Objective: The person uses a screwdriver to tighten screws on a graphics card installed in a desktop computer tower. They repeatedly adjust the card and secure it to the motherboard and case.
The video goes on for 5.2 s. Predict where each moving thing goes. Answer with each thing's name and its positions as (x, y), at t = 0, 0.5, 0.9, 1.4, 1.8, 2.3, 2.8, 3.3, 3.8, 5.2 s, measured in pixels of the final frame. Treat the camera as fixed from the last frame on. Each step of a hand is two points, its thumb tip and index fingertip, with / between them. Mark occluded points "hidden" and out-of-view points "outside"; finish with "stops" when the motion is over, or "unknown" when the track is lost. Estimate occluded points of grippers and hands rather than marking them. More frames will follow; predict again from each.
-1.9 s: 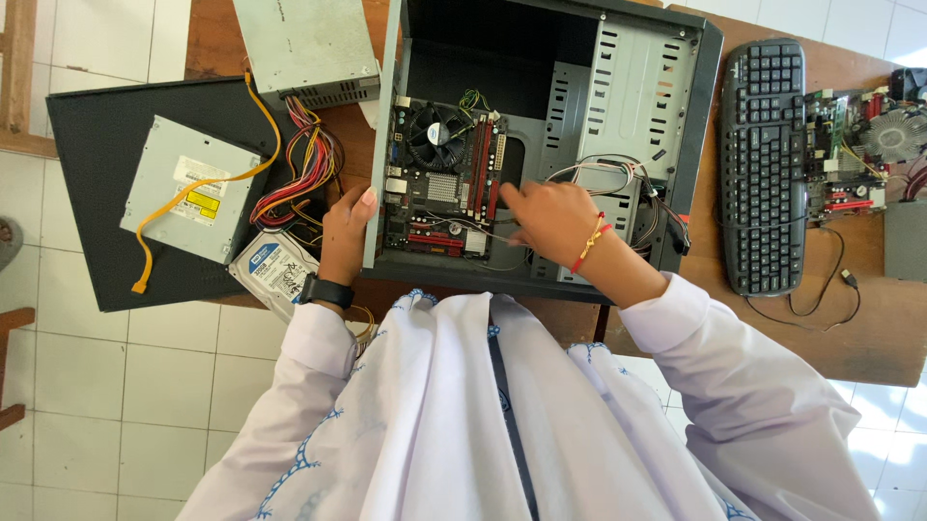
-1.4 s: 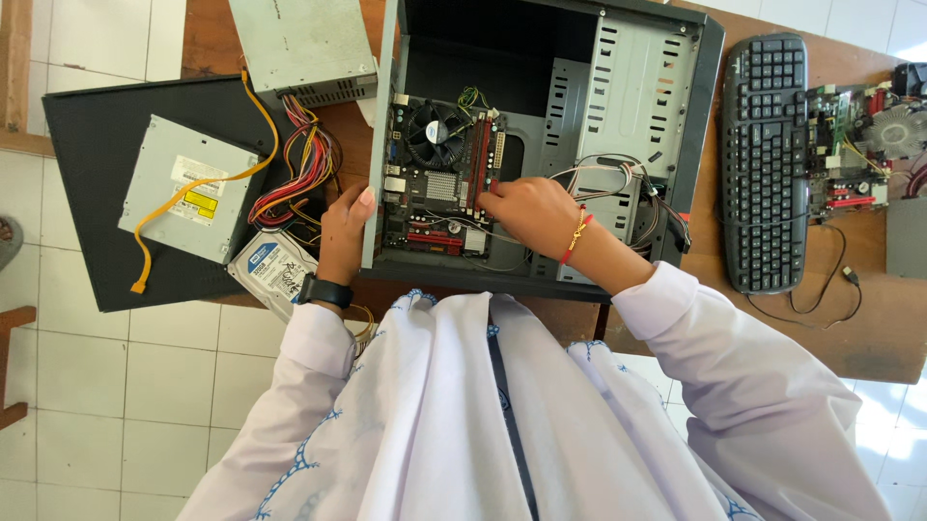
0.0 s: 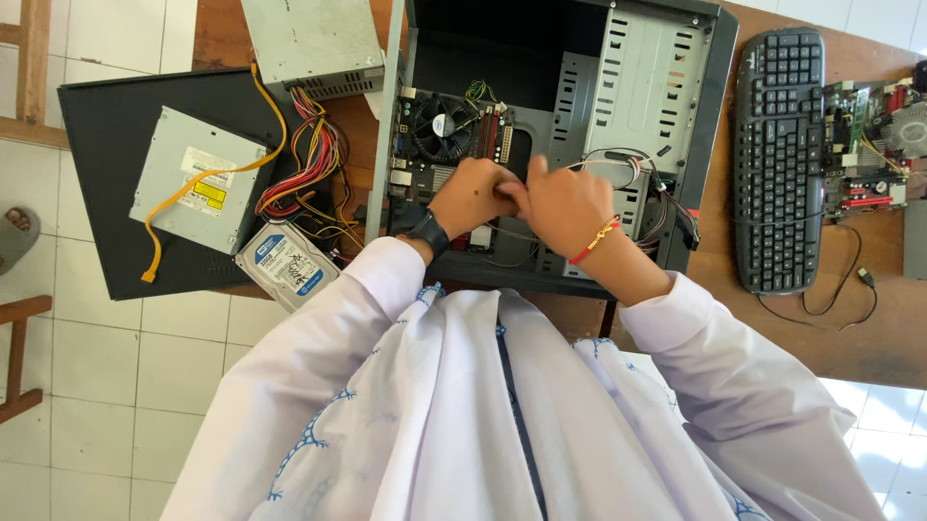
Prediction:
left hand: (520, 206)/(520, 200) (526, 212)/(514, 206) (492, 187)/(513, 170) (470, 201)/(507, 180) (500, 208)/(513, 179) (470, 208)/(512, 179) (464, 208)/(511, 179) (466, 208)/(510, 181) (475, 201)/(508, 178) (484, 198)/(513, 176)
right hand: (515, 190)/(545, 184) (529, 215)/(518, 208) (518, 204)/(525, 186) (539, 233)/(508, 206) (528, 204)/(524, 191) (532, 210)/(506, 212) (526, 211)/(520, 200) (521, 218)/(516, 188) (515, 205)/(501, 202) (532, 199)/(521, 194)

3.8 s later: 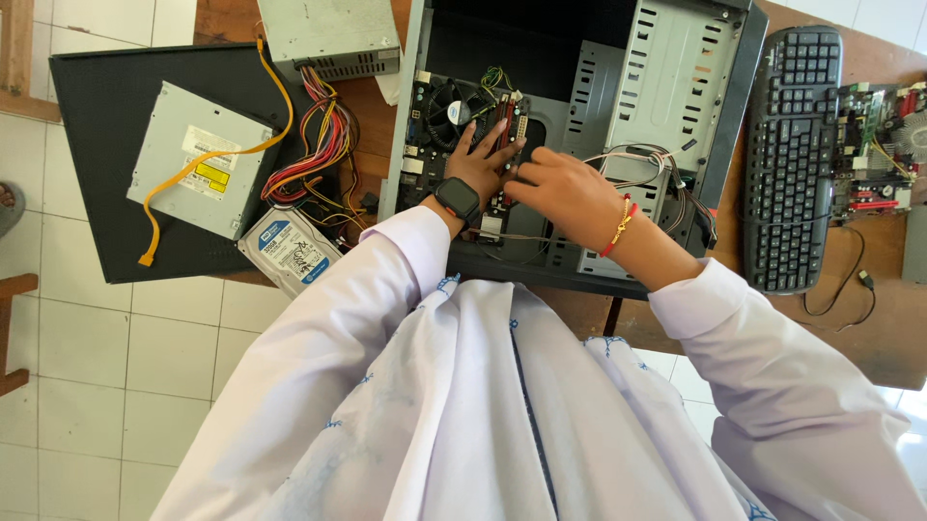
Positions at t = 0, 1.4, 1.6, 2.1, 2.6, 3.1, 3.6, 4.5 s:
screwdriver with amber handle: hidden (524, 198) (537, 197) (577, 196) (605, 203) (609, 197) (614, 193) (610, 201)
left hand: (483, 189)/(517, 167) (492, 186)/(522, 165) (498, 185)/(522, 169) (511, 181)/(510, 191) (520, 194)/(518, 196) (520, 195)/(529, 197) (513, 196)/(524, 201) (510, 201)/(522, 208)
right hand: (528, 195)/(514, 191) (545, 189)/(534, 184) (532, 201)/(529, 207) (582, 212)/(587, 191) (622, 212)/(620, 196) (627, 210)/(630, 193) (633, 208)/(638, 194) (628, 214)/(634, 202)

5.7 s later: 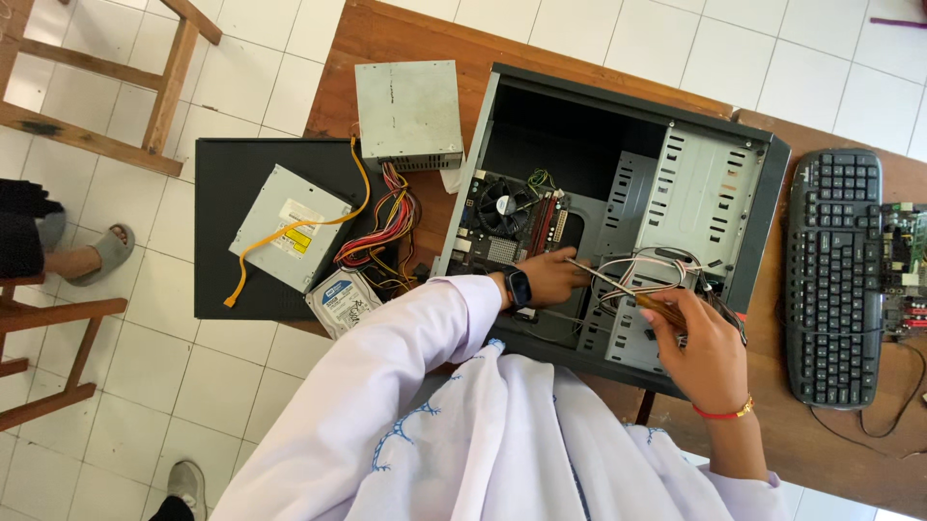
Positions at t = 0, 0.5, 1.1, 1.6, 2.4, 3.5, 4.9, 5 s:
screwdriver with amber handle: (634, 295) (634, 295) (595, 300) (579, 296) (560, 284) (568, 283) (561, 286) (556, 287)
left hand: (571, 283)/(572, 288) (591, 273)/(581, 278) (544, 305)/(548, 239) (512, 267)/(549, 243) (512, 263)/(550, 241) (536, 276)/(566, 251) stops
right hand: (646, 309)/(656, 299) (646, 306)/(655, 297) (594, 302)/(608, 302) (578, 298)/(593, 294) (577, 293)/(570, 278) (583, 272)/(605, 280) (592, 295)/(593, 298) (581, 291)/(584, 297)

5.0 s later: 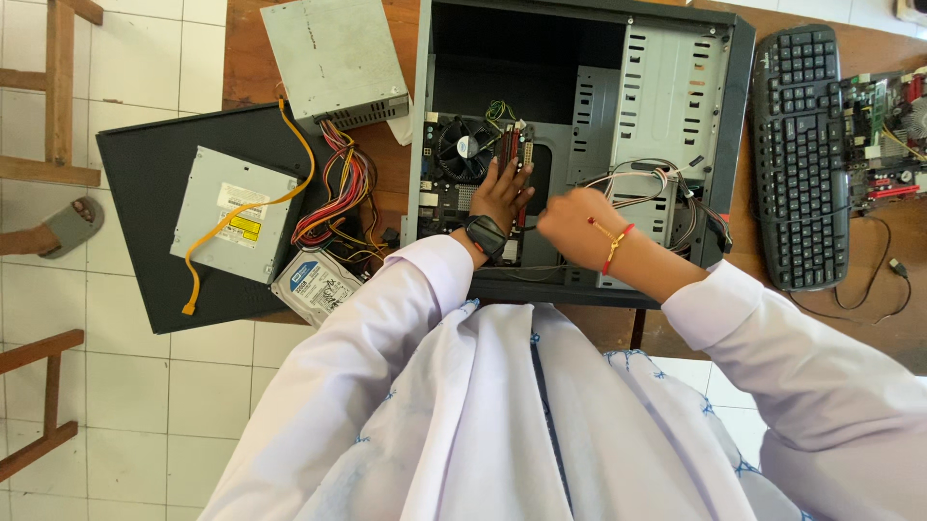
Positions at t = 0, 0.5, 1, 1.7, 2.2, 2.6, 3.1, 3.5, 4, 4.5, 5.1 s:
right hand: (558, 227)/(561, 232) (544, 213)/(545, 220) (550, 223)/(571, 219) (557, 223)/(564, 240) (554, 217)/(564, 223) (552, 220)/(553, 223) (554, 220)/(569, 220) (550, 224)/(544, 223) (553, 241)/(539, 199) (555, 223)/(551, 222) (562, 230)/(525, 215)

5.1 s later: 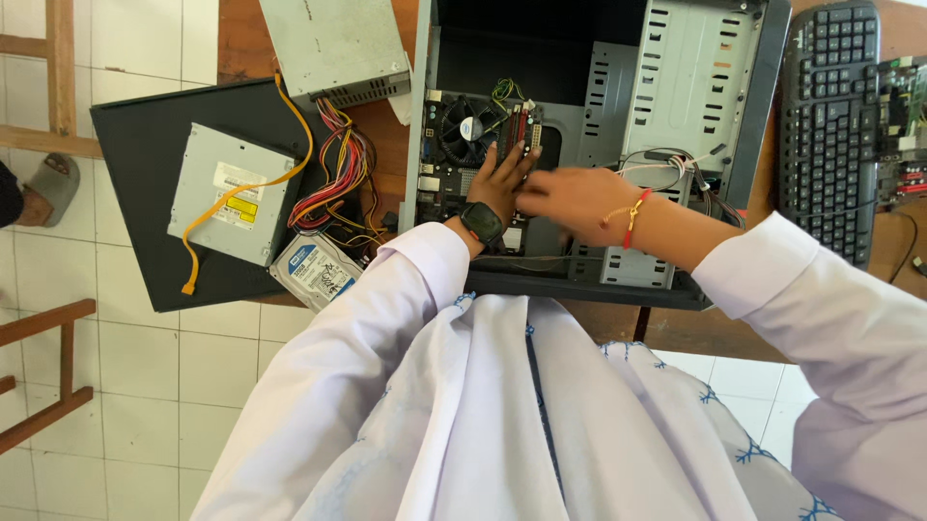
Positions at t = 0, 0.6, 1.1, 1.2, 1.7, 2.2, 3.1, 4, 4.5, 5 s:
right hand: (566, 222)/(528, 205) (560, 210)/(555, 207) (552, 216)/(545, 221) (556, 218)/(542, 214) (555, 202)/(579, 204) (542, 208)/(537, 210) (558, 202)/(545, 192) (547, 226)/(548, 222) (547, 216)/(535, 221) (560, 201)/(565, 201)

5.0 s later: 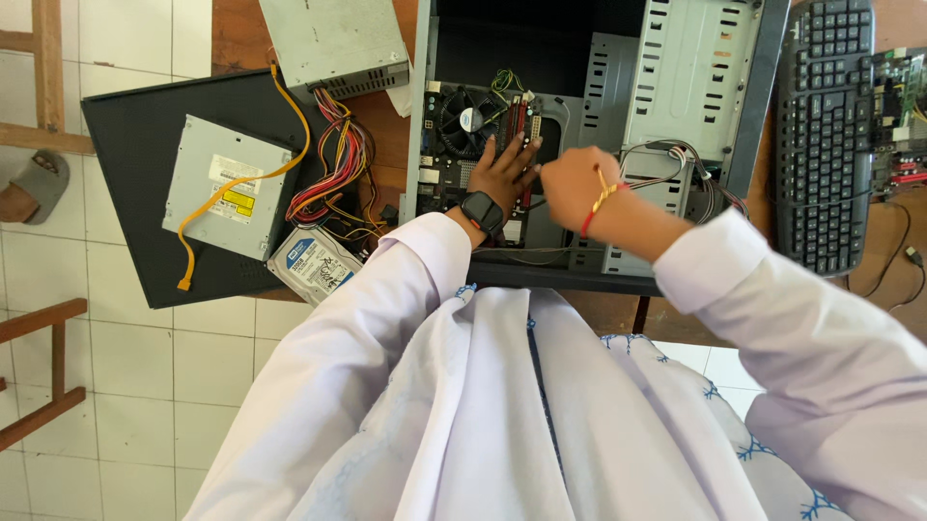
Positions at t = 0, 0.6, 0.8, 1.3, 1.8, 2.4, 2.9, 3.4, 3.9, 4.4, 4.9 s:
screwdriver with amber handle: (537, 204) (538, 206) (538, 206) (617, 216) (613, 214) (556, 212) (553, 212) (540, 211) (529, 208) (533, 205) (536, 209)
left hand: (508, 193)/(543, 164) (508, 204)/(541, 168) (514, 192)/(541, 166) (527, 203)/(546, 202) (544, 189)/(546, 190) (534, 169)/(541, 155) (534, 162)/(542, 148) (540, 152)/(544, 145) (541, 160)/(540, 158) stops
right hand: (559, 193)/(564, 193) (536, 232)/(538, 240) (563, 200)/(567, 211) (629, 228)/(621, 231) (624, 231)/(619, 231) (567, 219)/(583, 217) (564, 220)/(575, 215) (559, 212)/(573, 212) (554, 212)/(552, 212) (537, 195)/(581, 170) (564, 218)/(566, 217)

